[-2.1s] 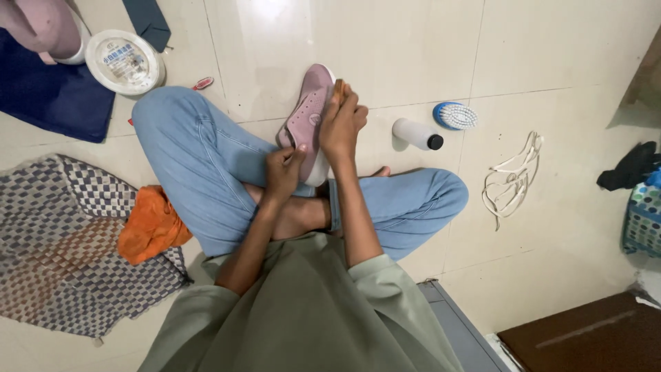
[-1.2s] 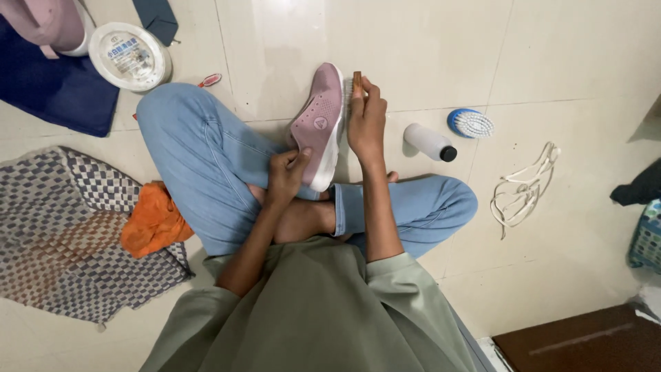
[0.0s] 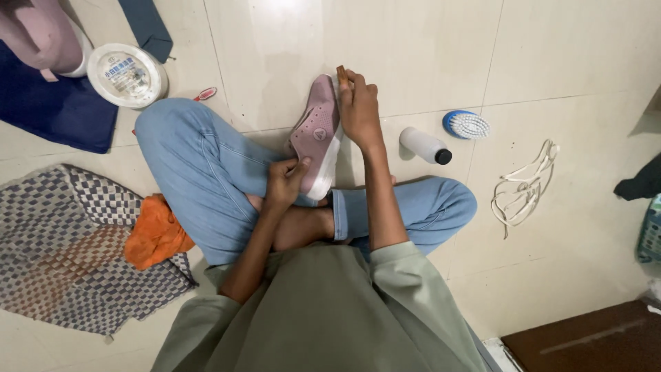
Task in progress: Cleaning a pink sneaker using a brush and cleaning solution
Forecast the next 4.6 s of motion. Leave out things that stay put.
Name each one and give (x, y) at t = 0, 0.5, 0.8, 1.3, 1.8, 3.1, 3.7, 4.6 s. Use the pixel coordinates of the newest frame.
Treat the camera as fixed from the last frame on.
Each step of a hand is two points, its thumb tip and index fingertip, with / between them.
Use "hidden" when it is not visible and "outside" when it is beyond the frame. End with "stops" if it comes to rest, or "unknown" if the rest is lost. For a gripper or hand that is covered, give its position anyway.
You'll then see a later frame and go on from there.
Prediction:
wooden scrub brush: (342, 85) (329, 64) (345, 88) (343, 75) (350, 78) (353, 93) (361, 100) (332, 164)
left hand: (308, 159)/(290, 178) (309, 160)/(292, 178) (307, 160)/(290, 179) (310, 161)/(291, 178) (309, 159)/(292, 176) (289, 143)/(292, 156) (296, 146)/(295, 160) (300, 148)/(299, 163)
right hand: (347, 85)/(346, 72) (335, 58)/(328, 51) (348, 81)/(342, 72) (346, 61)/(337, 52) (360, 68)/(350, 52) (358, 106)/(349, 84) (363, 113)/(357, 94) (329, 180)/(322, 159)

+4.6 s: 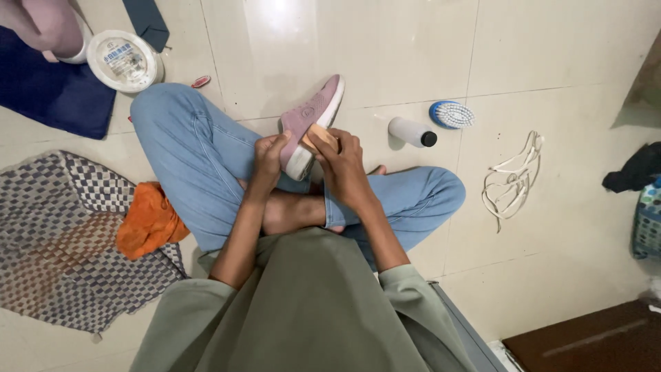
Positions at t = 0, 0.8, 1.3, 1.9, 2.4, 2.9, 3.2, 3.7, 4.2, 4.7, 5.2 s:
wooden scrub brush: (320, 141) (306, 158) (310, 145) (315, 129) (291, 167) (308, 142) (292, 173) (300, 148) (285, 178) (308, 131) (288, 163)
right hand: (318, 156)/(310, 136) (309, 168)/(303, 146) (314, 154)/(310, 131) (319, 138)/(316, 117) (298, 178)/(293, 155) (314, 151)/(311, 129) (299, 184)/(294, 163) (307, 156)/(306, 134) (290, 190)/(286, 169) (316, 141)/(314, 118) (298, 177)/(294, 154)

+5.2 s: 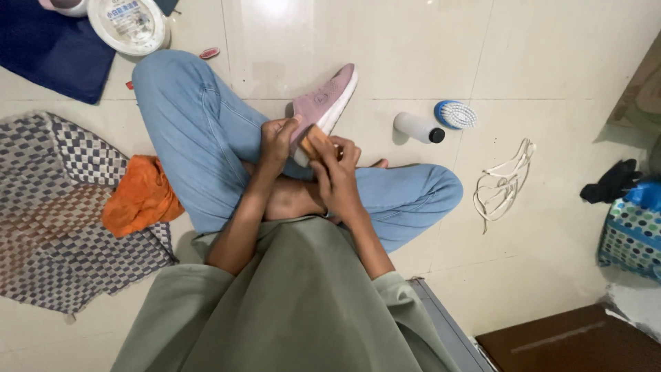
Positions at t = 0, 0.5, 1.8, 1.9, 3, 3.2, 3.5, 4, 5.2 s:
pink sneaker with white sole: (322, 110) (320, 116) (329, 114) (328, 114) (323, 97) (355, 93) (386, 128) (331, 118) (325, 113)
wooden scrub brush: (317, 143) (344, 102) (369, 81) (368, 84) (377, 102) stops
orange cloth: (140, 196) (140, 196) (140, 196) (140, 196) (140, 196) (140, 196) (152, 157) (142, 205) (338, 138)
left hand: (298, 119)/(294, 135) (299, 119)/(294, 137) (309, 123)/(288, 140) (309, 123)/(289, 140) (301, 120)/(300, 130) (320, 123)/(327, 120) (310, 126)/(315, 127) (316, 126)/(316, 134) (306, 124)/(305, 140)
right hand: (313, 162)/(311, 137) (337, 118)/(341, 93) (371, 87)/(373, 64) (370, 92)/(371, 69) (372, 124)/(382, 113) (305, 157)/(308, 140) (191, 180)/(161, 153) (162, 207)/(159, 193) (308, 156)/(316, 135)

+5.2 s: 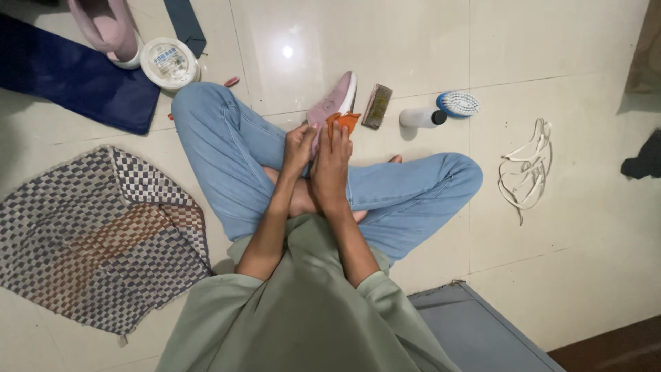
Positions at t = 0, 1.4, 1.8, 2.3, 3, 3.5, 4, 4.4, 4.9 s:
orange cloth: (343, 123) (343, 103) (338, 112) (355, 95) (363, 81) (352, 97) (377, 91) (354, 64) (357, 58)
right hand: (320, 147)/(324, 125) (344, 105)/(345, 74) (345, 75)/(343, 61) (358, 65)/(345, 62) (368, 60)/(360, 58) (344, 104)/(337, 102) (374, 96)/(403, 85) (360, 57)/(360, 50) (365, 49)/(361, 58)

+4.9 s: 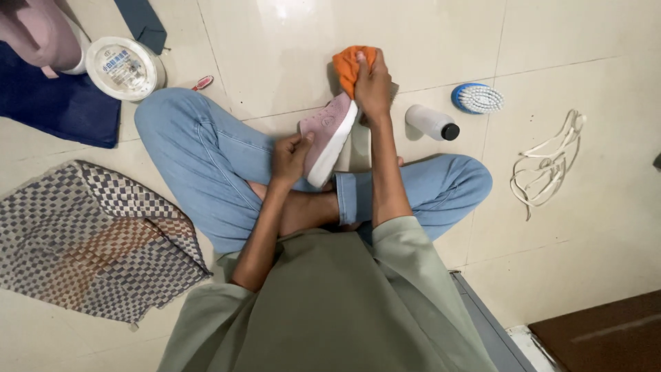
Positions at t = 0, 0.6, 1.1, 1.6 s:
pink sneaker with white sole: (330, 129) (325, 142) (333, 134) (307, 128)
orange cloth: (352, 68) (336, 140) (321, 215) (403, 189)
left hand: (310, 135)/(299, 154) (304, 134)/(310, 145) (308, 135)/(311, 145) (284, 147)/(294, 137)
right hand: (362, 52)/(359, 61) (341, 135)/(341, 123) (320, 209)/(328, 194) (396, 193)/(413, 186)

